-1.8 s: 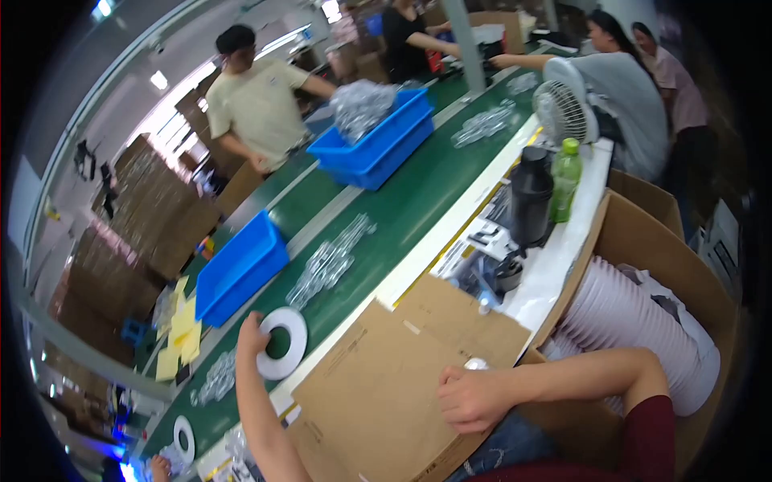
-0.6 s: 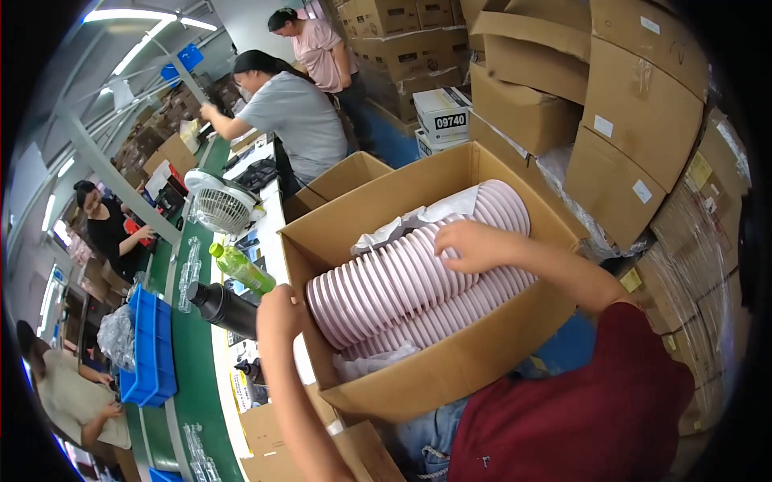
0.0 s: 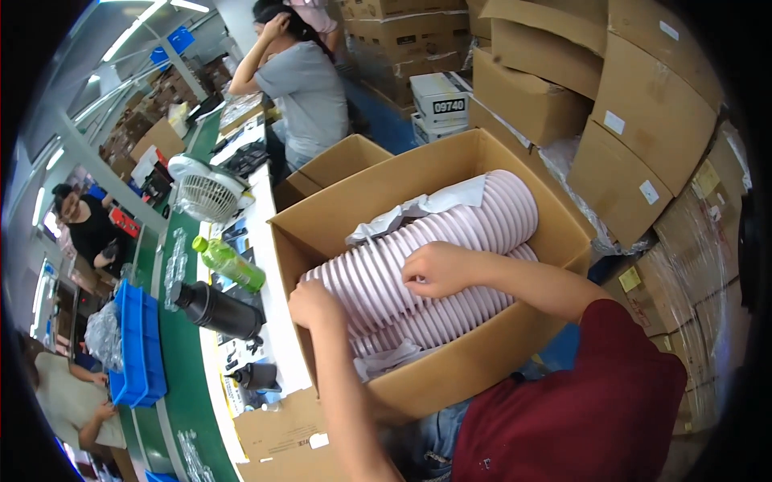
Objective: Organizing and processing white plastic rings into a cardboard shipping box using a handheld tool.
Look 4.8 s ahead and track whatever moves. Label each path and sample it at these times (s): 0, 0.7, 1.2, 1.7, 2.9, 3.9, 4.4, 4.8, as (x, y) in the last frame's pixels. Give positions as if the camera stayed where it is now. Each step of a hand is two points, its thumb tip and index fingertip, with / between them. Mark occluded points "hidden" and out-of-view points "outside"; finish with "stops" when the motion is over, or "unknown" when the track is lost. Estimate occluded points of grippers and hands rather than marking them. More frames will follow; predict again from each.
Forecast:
white plastic ring: hidden (304, 298) (387, 244) (390, 250) stops
white plastic ring: hidden (309, 298) (390, 245) (392, 252) stops
left hand: (310, 288)/(314, 292) (294, 277)/(293, 293) (429, 253)/(423, 258) (287, 276)/(303, 224) (305, 441)/(247, 406) (331, 460)/(272, 416) (318, 467)/(264, 419) (312, 471)/(262, 418)
right hand: (413, 287)/(414, 285) (397, 281)/(394, 278) (420, 205)/(404, 216) (418, 214)/(401, 222) stops

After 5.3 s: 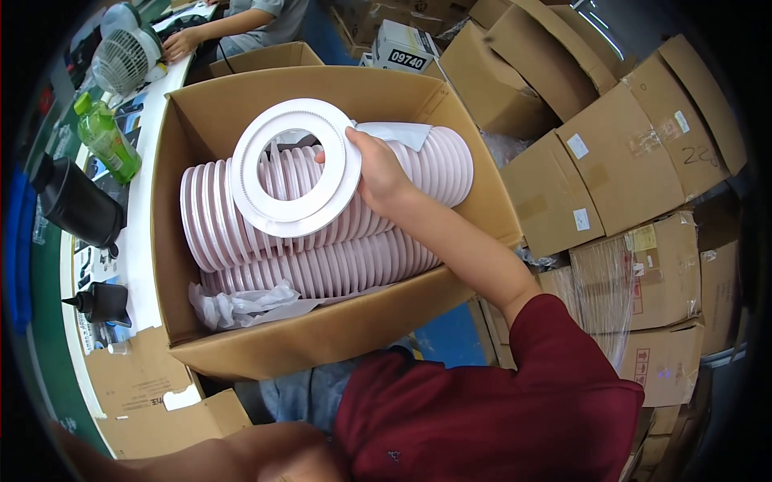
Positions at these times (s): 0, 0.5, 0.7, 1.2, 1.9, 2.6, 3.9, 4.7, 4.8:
white plastic ring: (296, 167) (295, 168) (298, 165) (292, 123) (226, 110) (236, 123) (305, 248) (237, 126) (236, 133)
white plastic ring: (297, 169) (296, 169) (299, 167) (330, 111) (366, 71) (378, 90) (357, 121) (367, 103) (367, 84)
right hand: (351, 129)/(323, 137) (352, 130)/(324, 134) (354, 129)/(324, 132) (358, 106)/(343, 106) (381, 101)/(389, 73) (382, 99)/(384, 77) (352, 115)/(355, 93) (375, 116)/(377, 89) (381, 110)/(383, 82)

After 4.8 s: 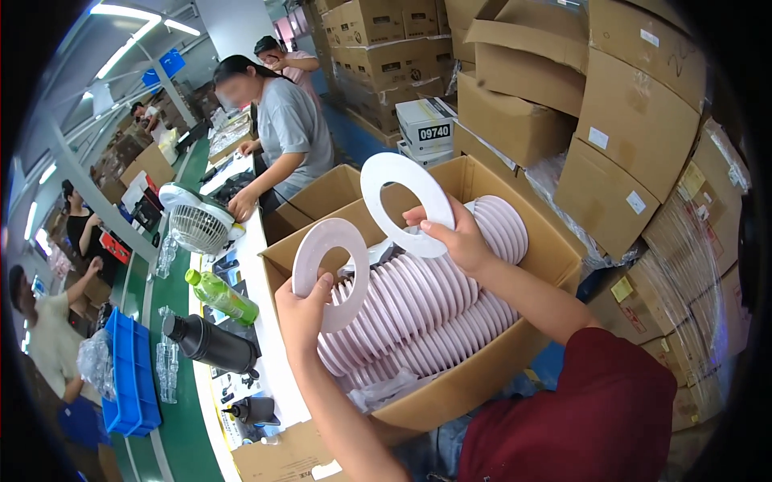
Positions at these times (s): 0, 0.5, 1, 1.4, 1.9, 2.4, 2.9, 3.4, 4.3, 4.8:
white plastic ring: (330, 275) (332, 269) (324, 245) (327, 244) (322, 249) (276, 239) (309, 230) (302, 255) (236, 342) outside
white plastic ring: (407, 205) (402, 225) (369, 220) (393, 170) (402, 163) (379, 223) (382, 227) (367, 234) (217, 372) outside
left hand: (329, 277)/(324, 275) (325, 272)/(326, 272) (335, 268)/(331, 264) (330, 267)/(328, 263) (324, 266)/(322, 260) (312, 274)/(305, 266) (341, 265)/(330, 261) (264, 270)/(295, 251) (210, 359)/(166, 338) outside
right hand: (426, 221)/(417, 196) (422, 213)/(409, 209) (405, 228)/(391, 219) (415, 205)/(401, 196) (418, 204)/(406, 198) (413, 230)/(400, 223) (407, 236)/(394, 227) (413, 239)/(391, 206) (399, 268)/(382, 219) (398, 303)/(380, 294)

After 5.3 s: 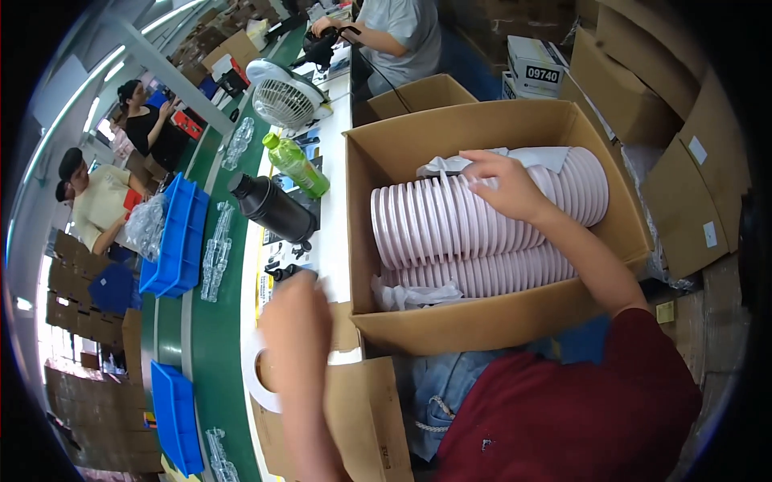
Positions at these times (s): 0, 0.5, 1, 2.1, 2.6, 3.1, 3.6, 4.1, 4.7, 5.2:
white plastic ring: hidden (377, 226) (387, 184) (419, 132) (407, 151) (413, 152) (416, 153) (419, 130) (404, 143) (431, 146)
white plastic ring: hidden (383, 226) (393, 185) (491, 134) (502, 118) (504, 111) (496, 109) (507, 94) (495, 105) (506, 86)
left hand: (317, 284)/(308, 294) (371, 220)/(370, 221) (412, 186)/(406, 172) (369, 128)/(401, 129) (359, 140)/(395, 144) (374, 140)/(406, 148) (377, 139)/(410, 148) (381, 141)/(415, 132) (416, 159)/(417, 138) (430, 160)/(433, 160)
right hand: (478, 187)/(472, 178) (480, 189)/(473, 176) (477, 157)/(464, 172) (518, 123)/(490, 121) (504, 146)/(499, 113) (525, 123)/(516, 108) (512, 136)/(505, 125) (525, 119)/(518, 106) (513, 130)/(505, 118) (526, 129)/(521, 108)

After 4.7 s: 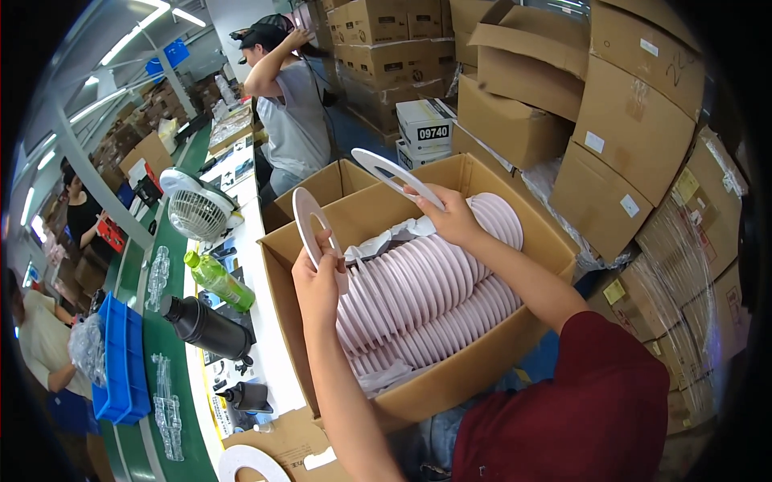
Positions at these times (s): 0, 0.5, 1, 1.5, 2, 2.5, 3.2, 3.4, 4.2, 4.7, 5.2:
white plastic ring: (320, 240) (345, 236) (338, 233) (345, 242) (342, 229) (275, 232) (315, 228) (286, 240) (362, 252) (155, 376) outside
white plastic ring: (397, 180) (404, 159) (394, 166) (388, 206) (395, 206) (385, 189) (387, 213) (375, 200) (366, 247) (152, 372) outside
left hand: (334, 253)/(331, 232) (348, 250)/(349, 249) (343, 249)/(343, 246) (351, 254)/(348, 249) (348, 257)/(343, 239) (296, 244)/(290, 244) (357, 275)/(341, 262) (332, 262)/(317, 253) (335, 251)/(338, 243) (138, 412)/(120, 403) outside
right hand: (418, 199)/(408, 190) (430, 194)/(422, 176) (419, 198)/(409, 186) (420, 210)/(408, 205) (413, 218)/(403, 211) (413, 212)/(402, 204) (410, 224)/(398, 218) (406, 218)/(398, 214) (393, 240)/(388, 204) (397, 297)/(369, 263) (398, 298)/(389, 303)

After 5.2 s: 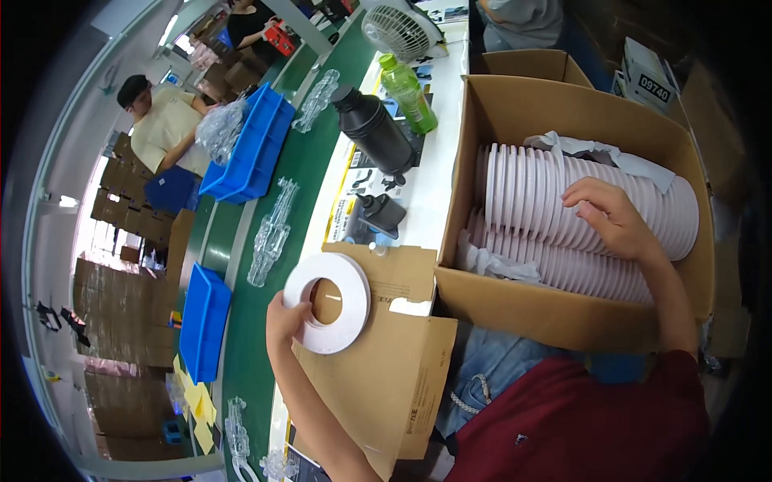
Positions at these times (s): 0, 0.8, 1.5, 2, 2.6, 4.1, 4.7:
white plastic ring: (327, 302) (343, 294) stops
white plastic ring: hidden hidden (483, 189) (576, 103) (583, 171) (528, 127) (527, 134)
white plastic ring: hidden hidden (490, 190) (583, 104) (607, 171) (630, 157) (628, 161)
left hand: (304, 302)/(292, 290) (395, 253)/(379, 250) (487, 169)/(480, 166) (594, 141)/(575, 98) (574, 145)/(583, 146) (518, 107)/(531, 120) (548, 154)/(534, 134)
right hand: (586, 207)/(574, 206) (584, 209)/(581, 199) (589, 214)/(573, 183) (584, 196)/(592, 143) (587, 184)/(581, 172) (651, 133)/(611, 145) (659, 127)/(629, 169)

